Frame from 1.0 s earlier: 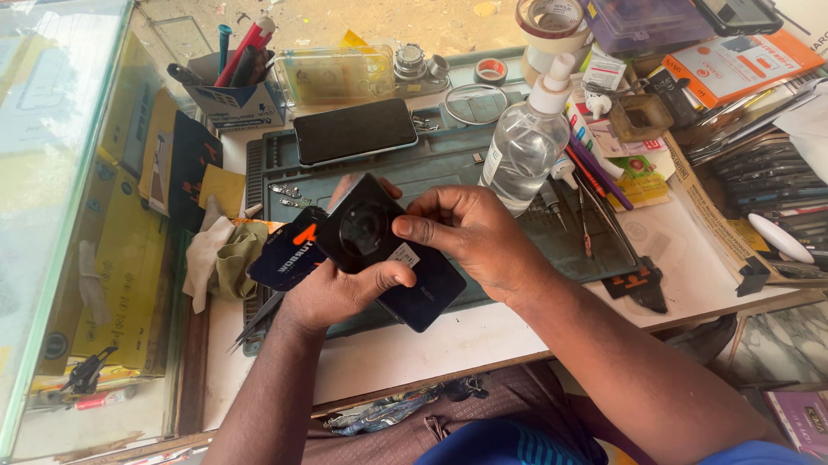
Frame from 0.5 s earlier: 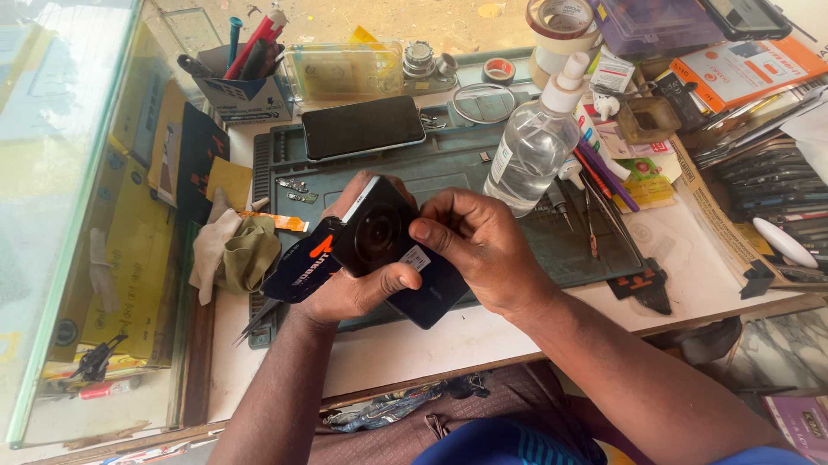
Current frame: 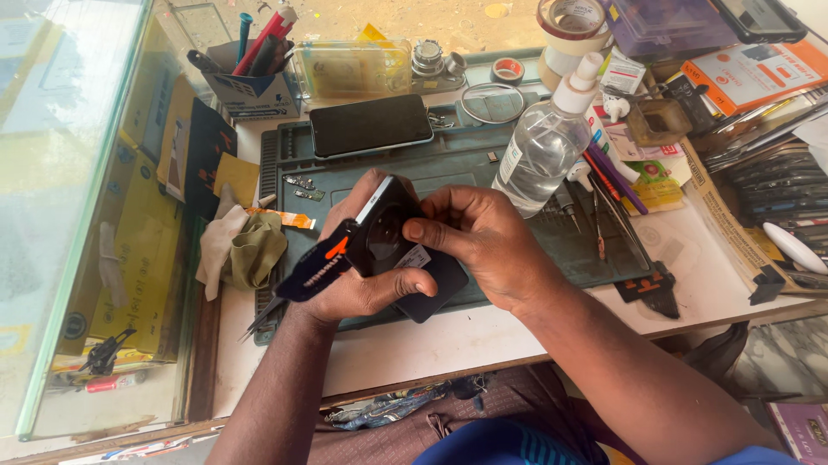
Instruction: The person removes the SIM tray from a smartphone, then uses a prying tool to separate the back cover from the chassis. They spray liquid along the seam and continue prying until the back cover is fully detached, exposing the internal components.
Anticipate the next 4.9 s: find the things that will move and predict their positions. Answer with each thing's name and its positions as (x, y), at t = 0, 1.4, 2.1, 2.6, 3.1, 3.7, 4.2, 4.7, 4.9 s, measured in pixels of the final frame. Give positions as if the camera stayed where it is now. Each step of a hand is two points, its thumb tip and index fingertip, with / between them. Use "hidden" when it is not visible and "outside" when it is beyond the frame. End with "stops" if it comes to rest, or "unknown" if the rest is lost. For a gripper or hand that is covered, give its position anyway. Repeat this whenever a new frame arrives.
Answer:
smartphone chassis: (378, 222) (368, 191) (374, 183) (401, 233) (414, 230) (378, 223) (372, 224) (378, 243) (369, 285)
black phone back cover: (406, 251) (405, 243) (417, 236) (441, 227) (465, 209) (512, 199) (478, 210) (469, 214) (460, 222)
black prying card with orange logo: (318, 264) (310, 223) (335, 219) (363, 189) (369, 196) (294, 176) stops
left hand: (438, 299)/(411, 203) (392, 282)/(360, 156) (422, 294)/(396, 169) (450, 324)/(448, 192) (456, 283)/(384, 121) (402, 242)/(415, 194) (385, 238)/(404, 177) (390, 257)/(395, 154) (387, 280)/(383, 196)
right hand: (413, 232)/(415, 224) (429, 234)/(445, 228) (425, 248)/(421, 228) (448, 223)/(442, 206) (477, 207)/(487, 200) (523, 206)/(528, 203) (496, 215)/(499, 168) (484, 227)/(481, 186) (481, 232)/(474, 192)

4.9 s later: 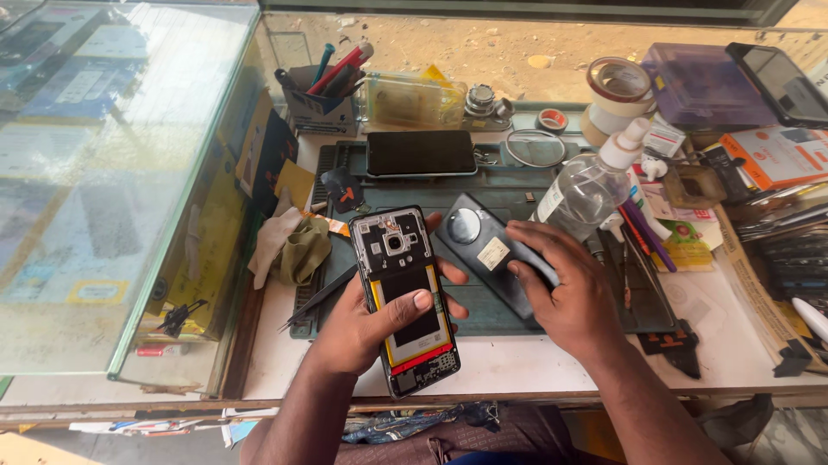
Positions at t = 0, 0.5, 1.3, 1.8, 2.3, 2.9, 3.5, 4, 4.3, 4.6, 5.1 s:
smartphone chassis: (405, 300) (407, 319) (396, 322) (396, 323) (395, 320) (399, 313) (391, 307) (362, 141) (358, 158) (352, 160) (369, 175)
black phone back cover: (495, 254) (493, 258) (498, 262) (498, 262) (498, 262) (493, 258) (511, 255) (513, 218) (475, 221) stops
clear spray bottle: (589, 190) (589, 190) (695, 160) hidden hidden hidden hidden outside outside hidden hidden
left hand: (425, 297)/(428, 220) (419, 310)/(417, 247) (419, 317)/(414, 250) (419, 322)/(414, 253) (416, 317)/(409, 249) (426, 306)/(404, 241) (414, 288)/(398, 236) (377, 133)/(370, 93) (369, 148)/(365, 108) (369, 151)/(354, 111) (387, 169)/(373, 124)
right hand: (513, 266)/(512, 228) (505, 280)/(503, 252) (670, 180)/(746, 130) unknown

